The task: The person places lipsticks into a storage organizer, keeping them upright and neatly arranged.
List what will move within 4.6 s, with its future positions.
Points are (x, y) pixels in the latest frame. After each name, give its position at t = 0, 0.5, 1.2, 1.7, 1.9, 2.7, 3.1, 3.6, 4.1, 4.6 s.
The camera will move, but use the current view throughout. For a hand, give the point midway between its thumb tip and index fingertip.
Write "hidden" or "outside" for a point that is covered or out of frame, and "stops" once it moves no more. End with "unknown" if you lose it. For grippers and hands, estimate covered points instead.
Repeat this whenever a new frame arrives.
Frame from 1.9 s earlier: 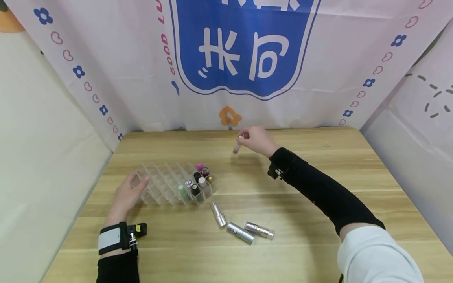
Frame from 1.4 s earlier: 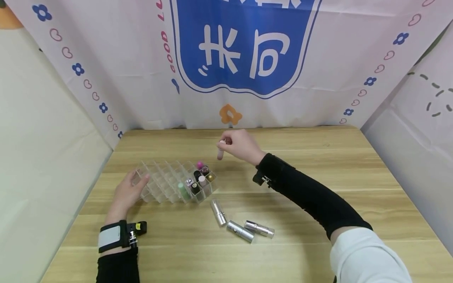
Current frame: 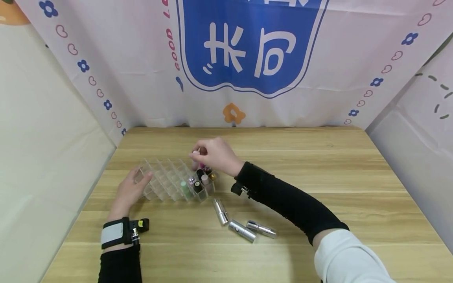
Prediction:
right hand: (186, 155) (186, 158) (186, 166) (185, 167) (186, 165) (205, 179) (212, 193) (212, 202) (211, 209) (210, 208)

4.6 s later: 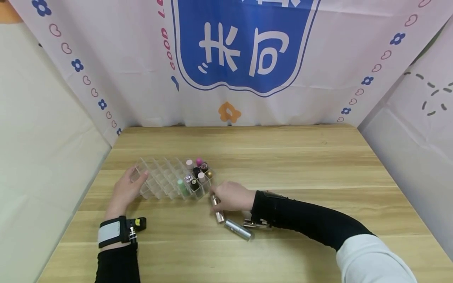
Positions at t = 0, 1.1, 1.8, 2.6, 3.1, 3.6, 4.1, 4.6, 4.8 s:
shiny silver-gold lipstick: (217, 209) (211, 195) (202, 171) (190, 162) (187, 166) (186, 168) (185, 169) stops
right hand: (207, 206) (203, 191) (192, 165) (179, 159) (178, 164) (175, 167) stops

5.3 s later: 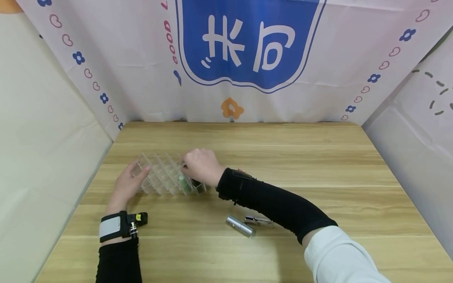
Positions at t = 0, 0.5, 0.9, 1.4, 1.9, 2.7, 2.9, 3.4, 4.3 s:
matte silver-blue lipstick: (241, 226) (241, 226) (241, 226) (241, 226) (241, 226) (241, 226) (241, 226) (242, 226) (236, 218)
right hand: (177, 167) (179, 169) (181, 169) (182, 169) (187, 168) (214, 193) (218, 203) (221, 217) (217, 209)

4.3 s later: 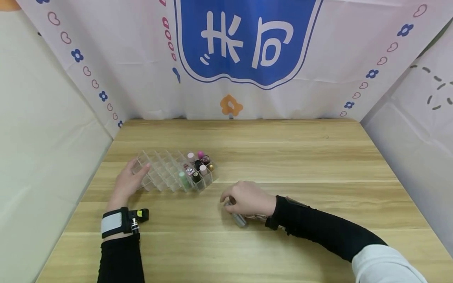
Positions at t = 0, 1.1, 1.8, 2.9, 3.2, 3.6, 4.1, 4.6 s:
matte silver-blue lipstick: (236, 214) (222, 173) (209, 153) (182, 162) (180, 163) (179, 165) (177, 165) (175, 167)
right hand: (217, 205) (213, 169) (200, 148) (174, 156) (172, 157) (170, 161) (168, 165) (167, 168)

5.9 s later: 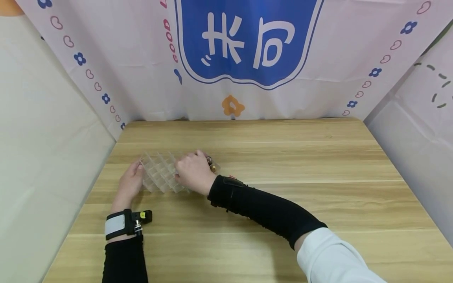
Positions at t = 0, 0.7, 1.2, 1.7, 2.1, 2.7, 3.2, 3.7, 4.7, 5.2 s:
shiny chrome lipstick: (257, 217) (257, 217) (257, 217) (257, 217) (257, 217) (257, 217) (261, 215) (259, 214) (253, 201) (234, 183)
right hand: (175, 175) (177, 172) (182, 171) (202, 184) (220, 191) (246, 207) (260, 219) (261, 219) (248, 200) (228, 183)

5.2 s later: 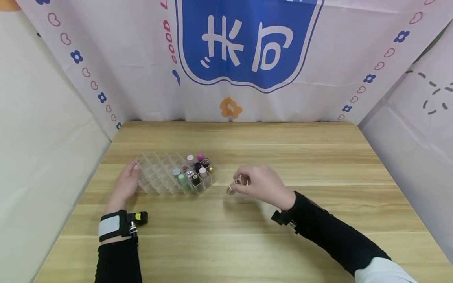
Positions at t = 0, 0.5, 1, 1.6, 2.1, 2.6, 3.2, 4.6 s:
shiny chrome lipstick: (235, 185) (217, 175) (190, 168) (172, 171) (172, 172) (169, 174) (168, 178) (172, 182)
right hand: (227, 185) (207, 175) (182, 168) (162, 169) (162, 171) (160, 173) (160, 179) (177, 163)

